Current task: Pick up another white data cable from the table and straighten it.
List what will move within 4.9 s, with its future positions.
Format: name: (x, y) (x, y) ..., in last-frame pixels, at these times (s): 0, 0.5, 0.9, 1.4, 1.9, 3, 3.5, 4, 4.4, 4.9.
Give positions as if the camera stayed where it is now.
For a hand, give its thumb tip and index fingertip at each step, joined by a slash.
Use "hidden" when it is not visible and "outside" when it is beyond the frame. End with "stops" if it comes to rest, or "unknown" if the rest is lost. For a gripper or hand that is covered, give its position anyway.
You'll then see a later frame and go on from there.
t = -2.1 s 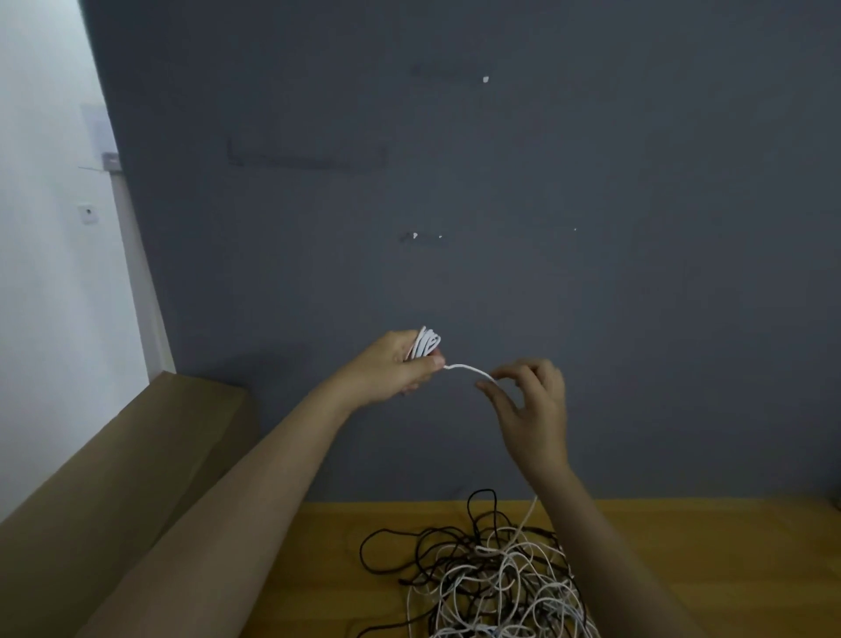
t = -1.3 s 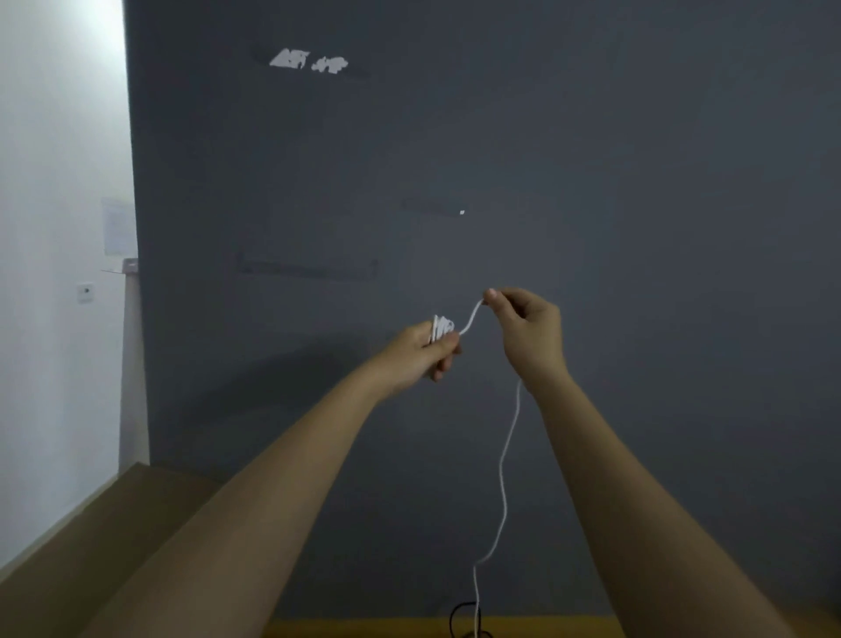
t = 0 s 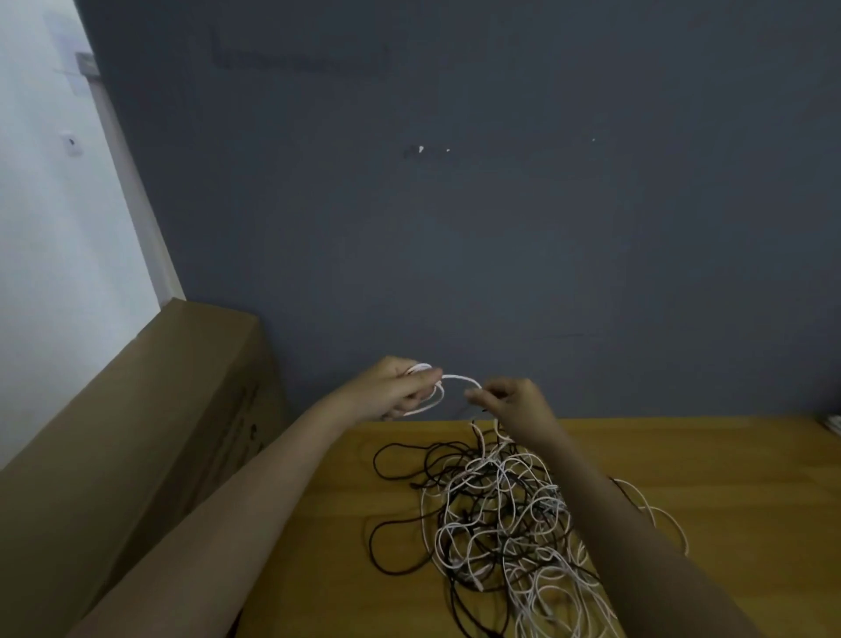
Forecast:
white data cable: (424, 388) (413, 333) (446, 438) (436, 269) (446, 209) (435, 303) (460, 375) (448, 394) (432, 421) (421, 381)
left hand: (442, 366)/(418, 395) (433, 331)/(437, 351) (468, 452)/(449, 452) (440, 248)/(433, 278) (463, 193)/(454, 223) (451, 299)/(440, 321) (464, 322)/(458, 367) (453, 349)/(451, 379) (445, 375)/(426, 412) (411, 353)/(418, 365)
right hand: (465, 390)/(471, 406) (417, 437)/(411, 441) (455, 444)/(466, 454) (542, 247)/(523, 261) (519, 273)/(517, 291) (468, 343)/(457, 355) (464, 370)/(449, 373) (461, 369)/(441, 399) (496, 371)/(495, 375) (429, 459)/(420, 460)

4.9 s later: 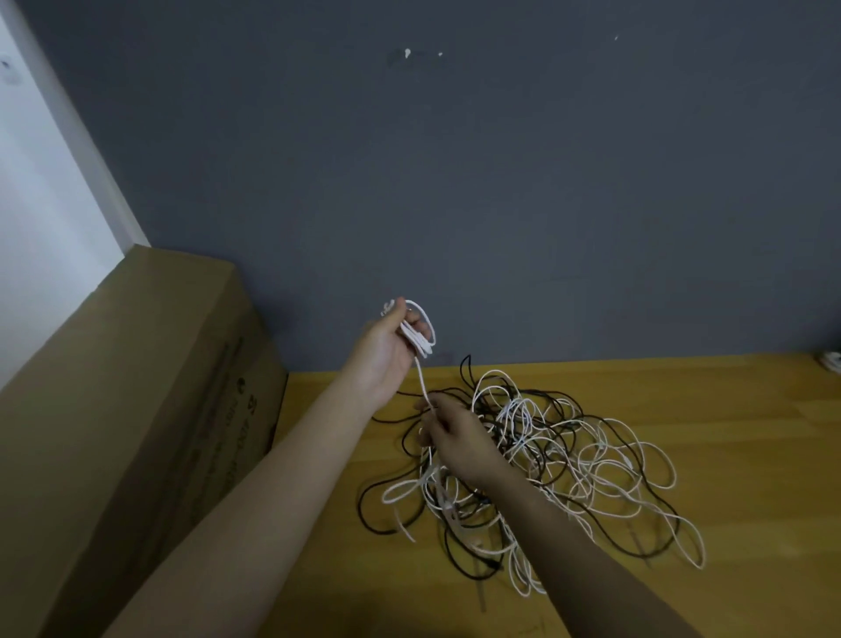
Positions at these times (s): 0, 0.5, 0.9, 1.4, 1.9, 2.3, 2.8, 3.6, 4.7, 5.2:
white data cable: (414, 330) (423, 394) (383, 365) (326, 311) (407, 319) (385, 306) (414, 299) (417, 298) (412, 314) (427, 312)
left hand: (402, 300)/(410, 313) (442, 409)/(421, 397) (388, 361)/(375, 367) (339, 304)/(321, 315) (419, 314)/(397, 322) (400, 305)/(379, 312) (430, 299)/(407, 307) (435, 295)/(414, 312) (435, 317)/(415, 330) (418, 270)/(424, 303)
right hand: (424, 411)/(414, 411) (454, 413)/(431, 400) (507, 390)/(498, 386) (555, 385)/(553, 375) (478, 342)/(461, 342) (494, 342)/(486, 343) (502, 344)/(480, 334) (503, 294)/(498, 304) (514, 258)/(499, 277) (438, 357)/(426, 370)

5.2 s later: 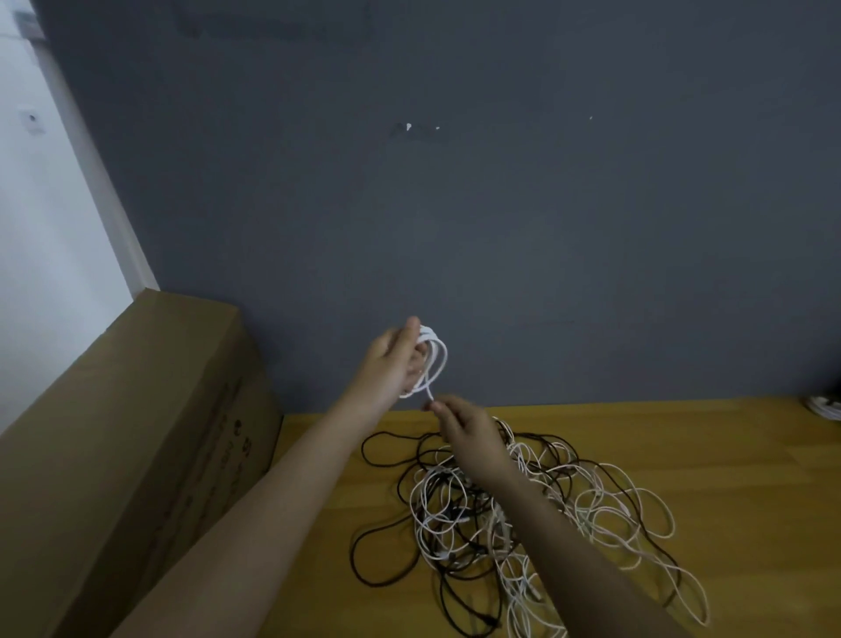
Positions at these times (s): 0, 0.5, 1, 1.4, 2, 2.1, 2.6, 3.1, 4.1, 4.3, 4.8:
white data cable: (424, 359) (414, 364) (424, 408) (380, 393) (404, 360) (420, 364) (367, 302) (384, 362) (398, 396) (404, 381) (396, 379)
left hand: (417, 320)/(423, 351) (428, 374)/(420, 365) (428, 374)/(429, 398) (371, 359)/(366, 387) (403, 333)/(396, 367) (419, 335)/(413, 366) (344, 268)/(360, 290) (399, 367)/(391, 369) (406, 367)/(398, 388) (400, 348)/(396, 372) (415, 379)/(402, 382)
right hand: (435, 402)/(424, 415) (437, 418)/(430, 411) (452, 411)/(450, 418) (470, 445)/(457, 432) (473, 393)/(464, 370) (452, 384)/(461, 334) (427, 367)/(417, 370) (393, 406)/(389, 420) (444, 356)/(432, 367) (426, 379)/(414, 402) (408, 433)/(418, 451)

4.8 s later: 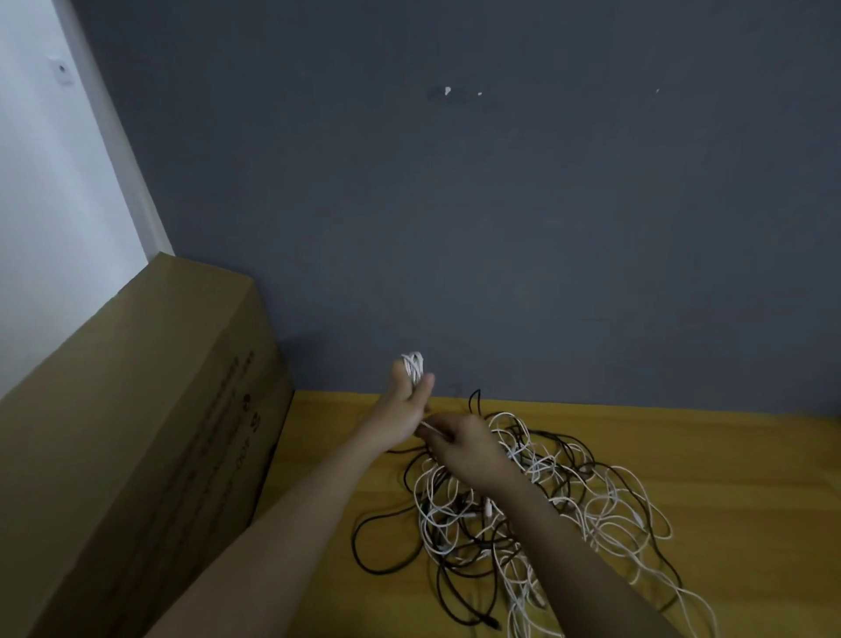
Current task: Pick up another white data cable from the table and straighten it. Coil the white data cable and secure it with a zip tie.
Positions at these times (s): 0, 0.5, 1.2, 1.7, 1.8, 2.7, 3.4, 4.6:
white data cable: (413, 370) (407, 448) (418, 401) (418, 413) (416, 411) (417, 408) (478, 446) outside
left hand: (432, 372)/(418, 372) (433, 462)/(407, 440) (421, 381)/(424, 395) (422, 392)/(425, 409) (418, 390)/(421, 408) (400, 377)/(426, 393) (472, 422)/(482, 437) outside
right hand: (421, 429)/(430, 448) (477, 449)/(477, 467) (426, 446)/(434, 451) (421, 450)/(425, 442) (422, 446)/(425, 438) (434, 418)/(413, 409) (491, 455)/(480, 444) outside

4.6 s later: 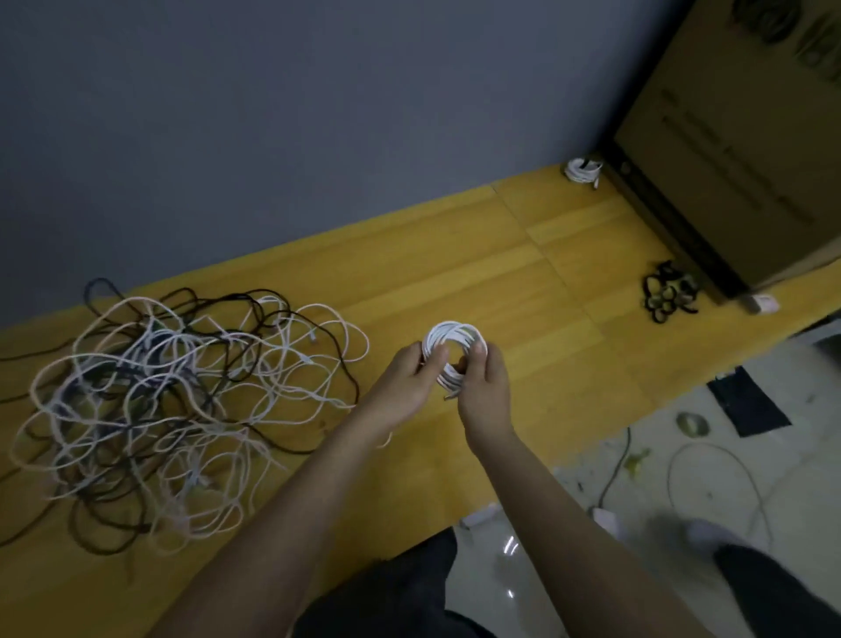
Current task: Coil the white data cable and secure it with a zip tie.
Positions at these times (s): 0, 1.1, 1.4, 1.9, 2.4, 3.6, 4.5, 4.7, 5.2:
white data cable: (453, 355) (694, 232) (690, 269) (701, 283) (720, 299) (655, 320) (709, 263) (700, 257) (694, 248)
black cable tie strap: hidden (658, 319) (658, 319) (658, 319) (659, 325) (616, 283) (687, 235) (681, 228) (689, 224)
left hand: (449, 342)/(450, 370) (629, 226)/(626, 233) (641, 289)/(631, 295) (634, 294)/(630, 298) (651, 299)/(647, 304) (609, 278)/(612, 280) (674, 236)/(683, 236) (673, 224)/(673, 228) (684, 235)/(687, 216)
right hand: (478, 342)/(460, 354) (702, 210)/(695, 218) (693, 248)/(684, 255) (698, 265)/(692, 268) (723, 279)/(715, 284) (652, 293)/(636, 276) (710, 236)/(687, 230) (699, 229)/(683, 233) (701, 215)/(699, 215)

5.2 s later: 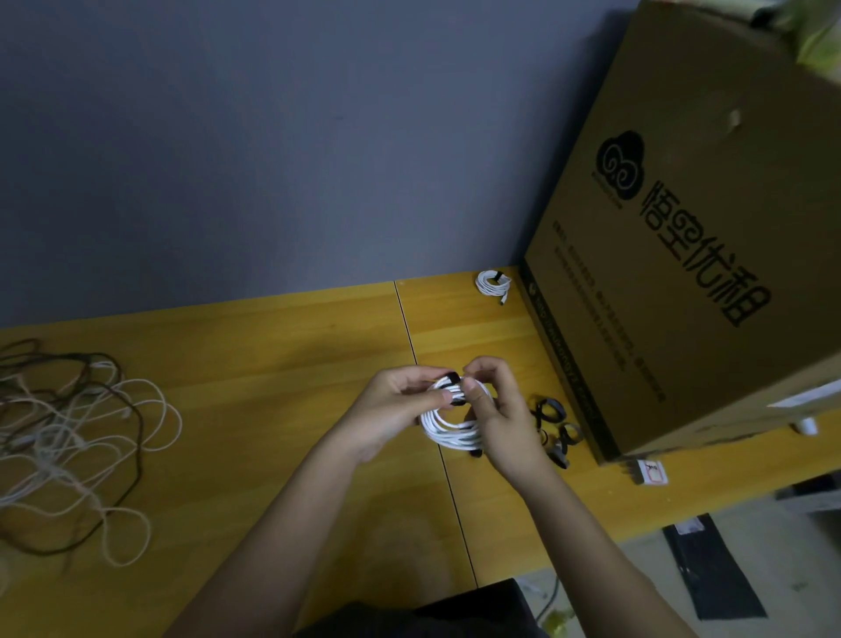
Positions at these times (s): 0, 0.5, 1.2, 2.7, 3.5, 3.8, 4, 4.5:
white data cable: (455, 413) (453, 404) (449, 412) (432, 405) (421, 406) (418, 405) (419, 406) (433, 388)
black cable tie strap: (453, 383) (450, 378) (450, 377) (434, 371) (421, 378) (418, 382) (418, 386) (435, 365)
left hand: (450, 394)/(457, 373) (444, 385)/(449, 365) (446, 395)/(462, 373) (435, 379)/(424, 381) (417, 375)/(414, 370) (409, 368)/(416, 374) (412, 379)/(416, 375) (432, 369)/(429, 360)
right hand: (465, 376)/(463, 375) (456, 400)/(457, 392) (451, 385)/(453, 386) (442, 350)/(435, 358) (428, 366)/(420, 370) (428, 378)/(417, 382) (430, 384)/(415, 383) (450, 367)/(443, 353)

